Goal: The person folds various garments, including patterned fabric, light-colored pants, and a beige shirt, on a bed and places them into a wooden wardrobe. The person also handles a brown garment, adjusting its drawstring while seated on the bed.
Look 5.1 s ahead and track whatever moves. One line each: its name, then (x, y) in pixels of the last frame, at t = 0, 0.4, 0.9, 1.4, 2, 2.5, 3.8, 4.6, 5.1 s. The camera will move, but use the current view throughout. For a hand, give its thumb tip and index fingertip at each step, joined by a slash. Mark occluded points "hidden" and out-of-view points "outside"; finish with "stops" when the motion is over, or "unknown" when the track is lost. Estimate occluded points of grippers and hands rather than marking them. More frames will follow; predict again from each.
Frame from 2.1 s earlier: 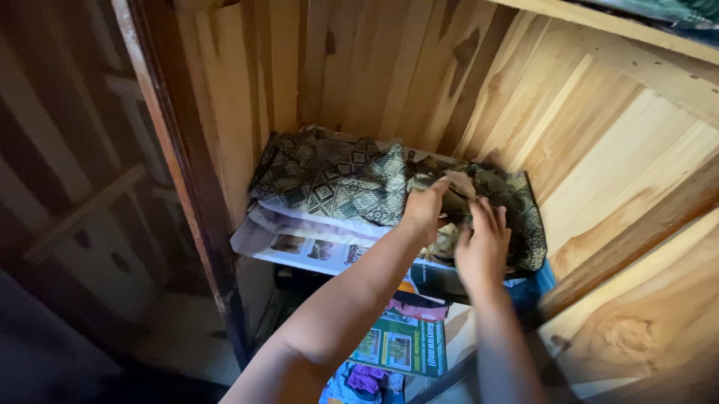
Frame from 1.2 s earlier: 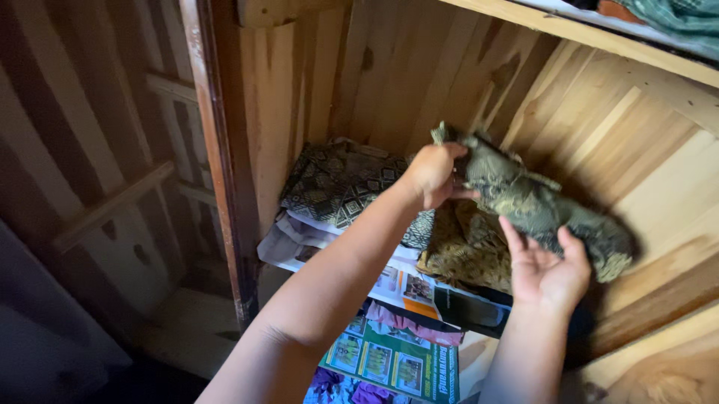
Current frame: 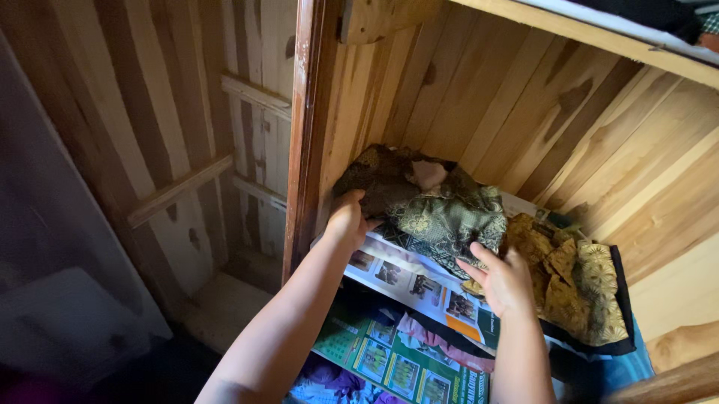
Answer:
dark green patterned garment: (425, 204) (400, 184) (400, 184) (400, 184) (400, 184) (400, 184) (400, 184) (400, 184) hidden
left hand: (364, 193)/(364, 190) (377, 223)/(376, 169) (393, 222)/(389, 171) (404, 197)/(387, 169) (374, 224)/(391, 177) (368, 227)/(390, 177) (477, 304)/(488, 272) (410, 365)/(421, 329) outside
right hand: (477, 245)/(502, 241) (435, 251)/(436, 193) (432, 227)/(430, 186) (409, 202)/(418, 179) (396, 240)/(406, 179) (404, 248)/(406, 183) (497, 267)/(510, 255) (416, 325)/(419, 291) outside

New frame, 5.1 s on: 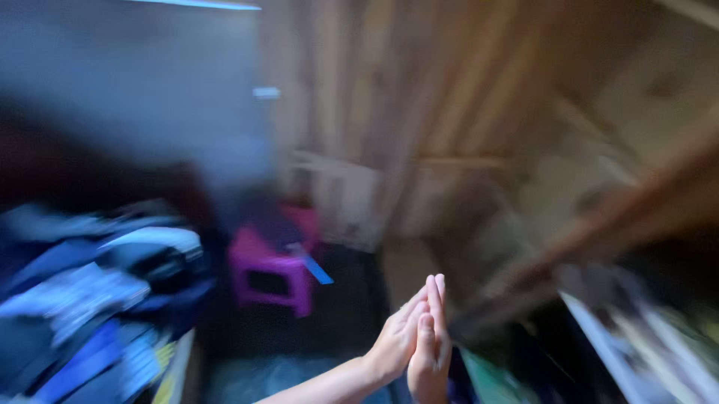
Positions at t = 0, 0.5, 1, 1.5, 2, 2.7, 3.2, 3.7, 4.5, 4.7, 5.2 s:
left hand: (426, 310)/(436, 285) (209, 334)/(219, 312) outside outside outside outside outside outside outside outside outside
right hand: (431, 315)/(434, 281) (208, 337)/(207, 315) outside outside outside outside outside outside outside outside (12, 385)/outside

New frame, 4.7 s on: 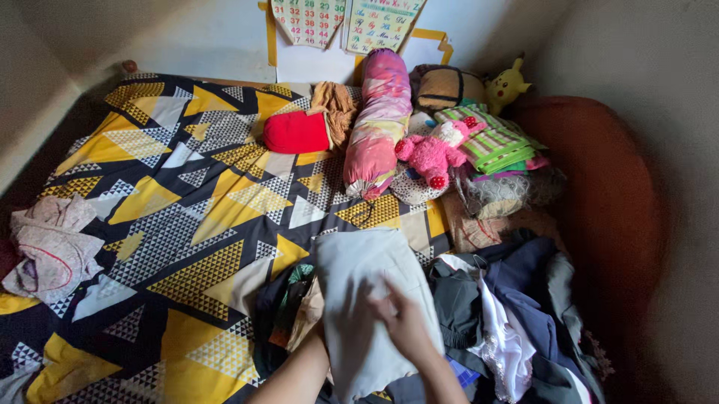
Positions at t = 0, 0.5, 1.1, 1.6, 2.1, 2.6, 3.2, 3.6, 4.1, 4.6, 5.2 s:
light grey folded pants: (374, 309) (409, 330) (433, 321) (414, 325) (411, 335) (411, 333) (401, 331) stops
left hand: (365, 279)/(383, 277) (388, 294)/(404, 293) (431, 300)/(415, 281) (425, 298)/(418, 295) (379, 292)/(385, 296) (329, 296)/(338, 301) (377, 340)/(362, 297) (377, 349)/(365, 302) (357, 343)/(334, 302) (321, 323)/(314, 325) (319, 322)/(318, 319)
right hand: (374, 302)/(387, 274) (470, 316)/(444, 313) (437, 324)/(439, 296) (416, 322)/(413, 297) (452, 322)/(444, 296) (491, 335)/(484, 307) (396, 333)/(404, 311) (456, 328)/(485, 318) (410, 324)/(429, 307) (347, 343)/(353, 314) (440, 312)/(438, 310)

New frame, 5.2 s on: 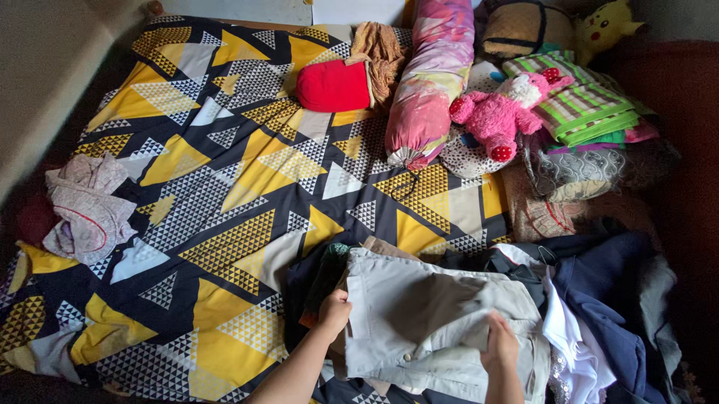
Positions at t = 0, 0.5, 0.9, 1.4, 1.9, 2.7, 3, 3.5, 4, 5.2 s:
light grey folded pants: (438, 325) (438, 326) (434, 321) (434, 325) (482, 326) (495, 328) (524, 329) (537, 345) (482, 329) outside
left hand: (350, 304)/(350, 300) (358, 312)/(337, 299) (354, 315)/(347, 307) (381, 309)/(376, 297) (473, 352)/(472, 311) (470, 328)/(463, 321) (523, 364)/(522, 339) (494, 303)/(511, 328) (477, 279)/(545, 297) outside
right hand: (489, 311)/(487, 309) (465, 320)/(489, 306) (407, 323)/(422, 298) (399, 313)/(420, 289) (521, 338)/(519, 308) (470, 320)/(501, 309) (521, 330)/(525, 320) (568, 368)/(554, 340) outside/(545, 362) outside

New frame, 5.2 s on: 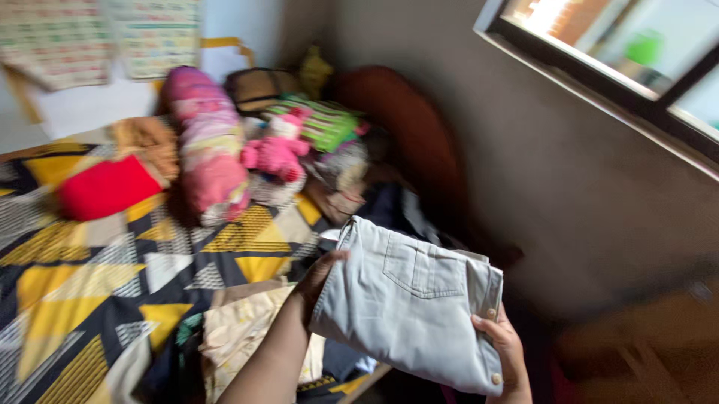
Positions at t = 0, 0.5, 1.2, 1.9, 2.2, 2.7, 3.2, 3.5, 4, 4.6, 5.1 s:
light grey folded pants: (410, 303) outside hidden hidden hidden hidden hidden hidden hidden hidden hidden
left hand: (352, 260)/(378, 261) (513, 365)/(526, 371) outside unknown
right hand: (475, 320)/(474, 292) outside unknown

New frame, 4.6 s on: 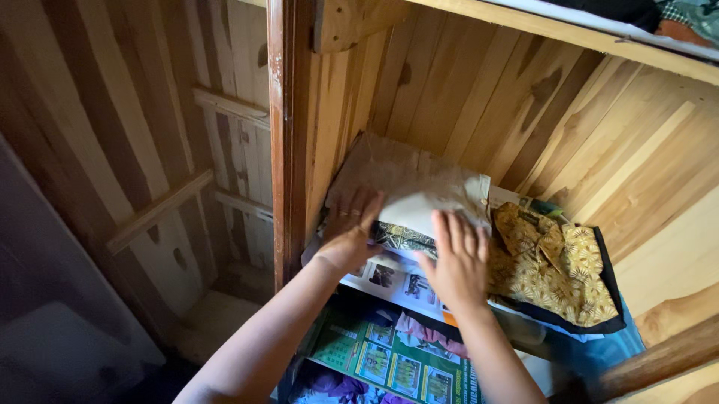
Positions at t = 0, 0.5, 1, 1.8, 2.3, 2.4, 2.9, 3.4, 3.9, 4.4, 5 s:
left hand: (388, 251)/(383, 189) (400, 267)/(390, 206) (396, 270)/(375, 213) (382, 244)/(390, 236) (352, 324)/(356, 297) (324, 349)/(324, 321) outside outside outside outside unknown
right hand: (414, 252)/(439, 209) (418, 256)/(446, 223) (423, 265)/(464, 237) (462, 269)/(455, 257) (361, 310)/(357, 284) (327, 333)/(320, 305) outside outside outside outside outside

